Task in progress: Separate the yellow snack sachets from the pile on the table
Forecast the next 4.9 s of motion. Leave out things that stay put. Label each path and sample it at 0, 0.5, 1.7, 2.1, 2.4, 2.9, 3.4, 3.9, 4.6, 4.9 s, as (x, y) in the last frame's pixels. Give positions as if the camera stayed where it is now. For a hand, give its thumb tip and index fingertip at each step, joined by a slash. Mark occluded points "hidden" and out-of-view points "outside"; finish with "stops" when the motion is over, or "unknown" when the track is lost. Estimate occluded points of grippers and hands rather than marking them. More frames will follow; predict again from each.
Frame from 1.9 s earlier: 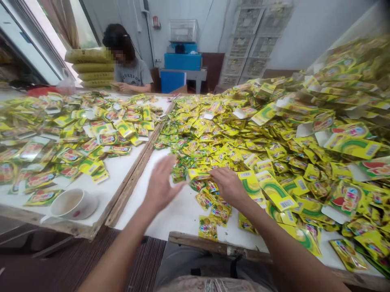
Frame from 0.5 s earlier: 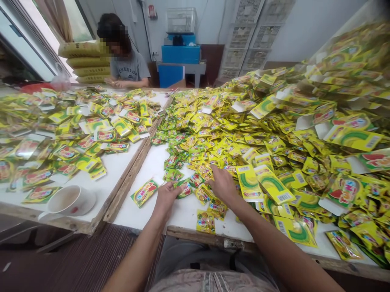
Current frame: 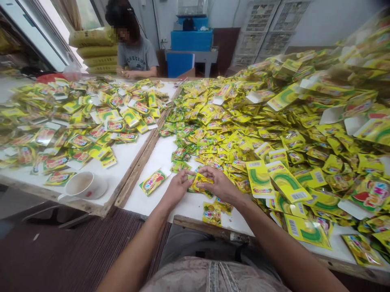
yellow watermelon-print carton: (152, 182) (152, 182) (182, 189) (185, 193) (185, 201) (155, 174) (129, 151) stops
yellow watermelon-print carton: (260, 178) (260, 178) (260, 178) (260, 178) (260, 178) (256, 174) (184, 185) (179, 189) (179, 195) (176, 192)
yellow snack sachet: (202, 183) (196, 184) (192, 172) hidden hidden hidden hidden hidden hidden hidden
yellow snack sachet: hidden hidden hidden hidden hidden hidden (213, 161) (195, 172) (190, 179) hidden
left hand: (195, 179)/(194, 175) (191, 180)/(184, 173) (186, 186)/(186, 177) (190, 187)/(190, 180) (197, 192)/(196, 188) (166, 147)/(150, 133) (185, 185)/(184, 183) (181, 184)/(182, 179) (182, 189)/(184, 183) (178, 186)/(176, 179)
right hand: (199, 183)/(198, 174) (192, 184)/(194, 176) (193, 174)/(192, 161) (196, 177)/(189, 164) (190, 186)/(187, 168) (254, 183)/(261, 167) (213, 164)/(217, 162) (198, 169)/(197, 169) (188, 179)/(186, 176) (197, 173)/(200, 171)

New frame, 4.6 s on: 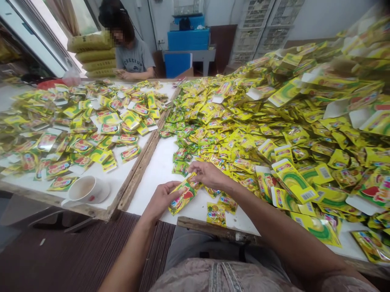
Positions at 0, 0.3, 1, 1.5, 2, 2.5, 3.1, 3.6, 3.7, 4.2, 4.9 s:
yellow watermelon-print carton: (182, 196) (179, 194) (179, 196) (183, 193) (190, 203) hidden hidden hidden hidden hidden hidden
yellow watermelon-print carton: (295, 182) (295, 182) (295, 182) (295, 182) (295, 182) (236, 184) (181, 187) (185, 185) (182, 190) (175, 191) (172, 190)
small green sachet: (204, 173) (203, 172) (197, 181) (193, 178) hidden hidden hidden hidden hidden hidden hidden
yellow snack sachet: hidden hidden hidden hidden hidden hidden hidden (208, 171) (207, 174) (182, 162) (187, 176)
left hand: (186, 190)/(187, 184) (181, 187)/(179, 180) (183, 189)/(184, 180) (188, 188)/(187, 179) (194, 189)/(193, 186) (165, 144)/(156, 137) (178, 192)/(175, 187) (181, 192)/(185, 173) (172, 194)/(187, 181) (179, 191)/(164, 190) (176, 190)/(172, 186)
right hand: (191, 180)/(189, 177) (199, 174)/(203, 171) (195, 183)/(192, 181) (195, 181)/(192, 165) (195, 183)/(195, 169) unknown

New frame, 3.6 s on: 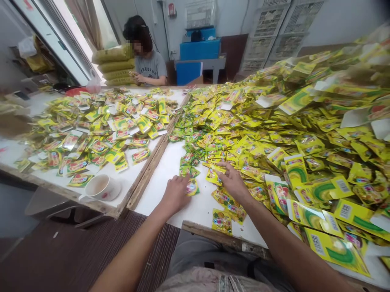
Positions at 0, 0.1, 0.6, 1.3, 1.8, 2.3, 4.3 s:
yellow watermelon-print carton: (191, 188) (188, 192) (180, 194) (177, 191) (169, 192) (178, 194) hidden
yellow watermelon-print carton: (278, 195) (278, 195) (278, 195) (278, 195) (278, 195) (278, 195) (285, 199)
yellow snack sachet: (214, 175) (213, 178) (188, 165) (193, 179) hidden hidden hidden
small green sachet: hidden hidden hidden hidden (183, 169) (196, 180) hidden
left hand: (186, 194)/(191, 176) (178, 196)/(193, 184) (185, 194)/(170, 191) (182, 192)/(178, 189) (171, 191)/(169, 185) (180, 193)/(178, 184) (184, 134)/(171, 125)
right hand: (217, 170)/(216, 164) (212, 171)/(213, 163) (189, 164)/(188, 158) (191, 176)/(195, 173) (183, 172)/(180, 168) (195, 178)/(192, 175) (287, 216)/(307, 198)

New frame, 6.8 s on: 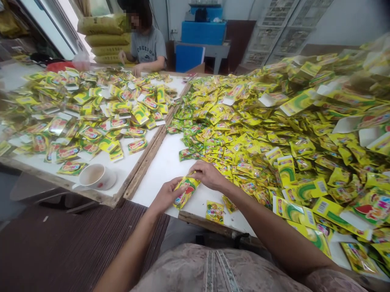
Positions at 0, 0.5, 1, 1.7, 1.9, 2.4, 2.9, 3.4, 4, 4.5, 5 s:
yellow watermelon-print carton: (185, 192) (175, 190) (182, 195) (184, 196) (184, 197) (190, 197) hidden hidden hidden hidden hidden
yellow watermelon-print carton: (294, 213) (294, 213) (294, 213) (294, 213) (294, 213) (294, 213) (280, 203) (191, 188) (182, 185) (182, 188) (174, 181)
small green sachet: (198, 175) (198, 171) (194, 182) (195, 181) hidden hidden hidden hidden hidden hidden hidden
yellow snack sachet: hidden hidden hidden hidden hidden hidden hidden hidden (204, 167) (198, 176) hidden
left hand: (187, 188)/(190, 181) (178, 186)/(175, 178) (188, 191)/(188, 181) (188, 188)/(188, 181) (189, 188)/(190, 181) (200, 183)/(202, 178) (148, 122)/(119, 112) (197, 187)/(195, 178) (185, 182)/(185, 177) (186, 182)/(184, 178) (174, 177)/(172, 170)
right hand: (190, 176)/(189, 176) (195, 175)/(197, 172) (193, 186)/(192, 182) (195, 181)/(198, 169) (195, 184)/(195, 171) (194, 187)/(194, 167) (279, 209)/(269, 189) (206, 170)/(201, 159) (207, 164)/(208, 163) (197, 169)/(196, 172) unknown

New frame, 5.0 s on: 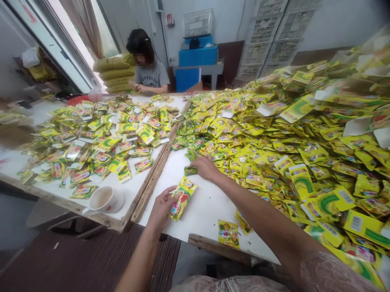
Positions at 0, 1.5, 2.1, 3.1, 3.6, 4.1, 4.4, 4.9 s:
yellow watermelon-print carton: (182, 199) (187, 210) (190, 210) (197, 214) (206, 209) hidden hidden hidden
yellow watermelon-print carton: hidden hidden hidden hidden hidden hidden (210, 206) (183, 201)
small green sachet: hidden (201, 193) (204, 196) (206, 202) hidden hidden hidden hidden
left hand: (181, 194)/(179, 186) (194, 204)/(193, 192) (196, 204)/(196, 192) (200, 205)/(201, 194) (210, 205)/(211, 198) (168, 164)/(156, 156) (205, 198)/(202, 185) (182, 191)/(175, 183)

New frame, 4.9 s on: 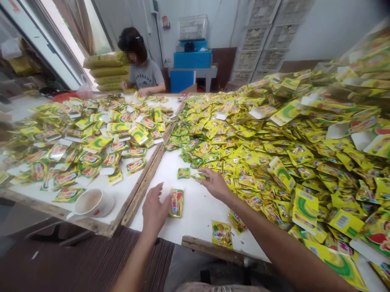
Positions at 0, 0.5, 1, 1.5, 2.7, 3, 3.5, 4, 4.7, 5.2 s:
yellow watermelon-print carton: (176, 203) (175, 202) (175, 202) (175, 202) (175, 202) (175, 202) (176, 203) (190, 207) (196, 216) (198, 220)
small green sachet: (199, 177) (204, 204) (211, 205) (211, 207) hidden hidden hidden hidden hidden hidden
yellow snack sachet: hidden hidden hidden hidden (224, 216) (217, 215) (216, 203) (209, 192) (209, 200) (212, 202)
left hand: (175, 193)/(168, 184) (203, 202)/(200, 201) (207, 204)/(204, 201) (202, 199)/(204, 206) (215, 210)/(210, 217) (215, 214)/(209, 215) (184, 197)/(174, 193) (193, 203)/(189, 198) (200, 207)/(197, 201) (202, 209)/(198, 201)
right hand: (197, 182)/(194, 175) (204, 201)/(205, 198) (212, 202)/(213, 201) (212, 206)/(213, 210) (224, 218)/(223, 209) (214, 219)/(216, 203) (212, 202)/(213, 197) (206, 191)/(205, 185) (208, 200)/(213, 196) (211, 208)/(218, 204)

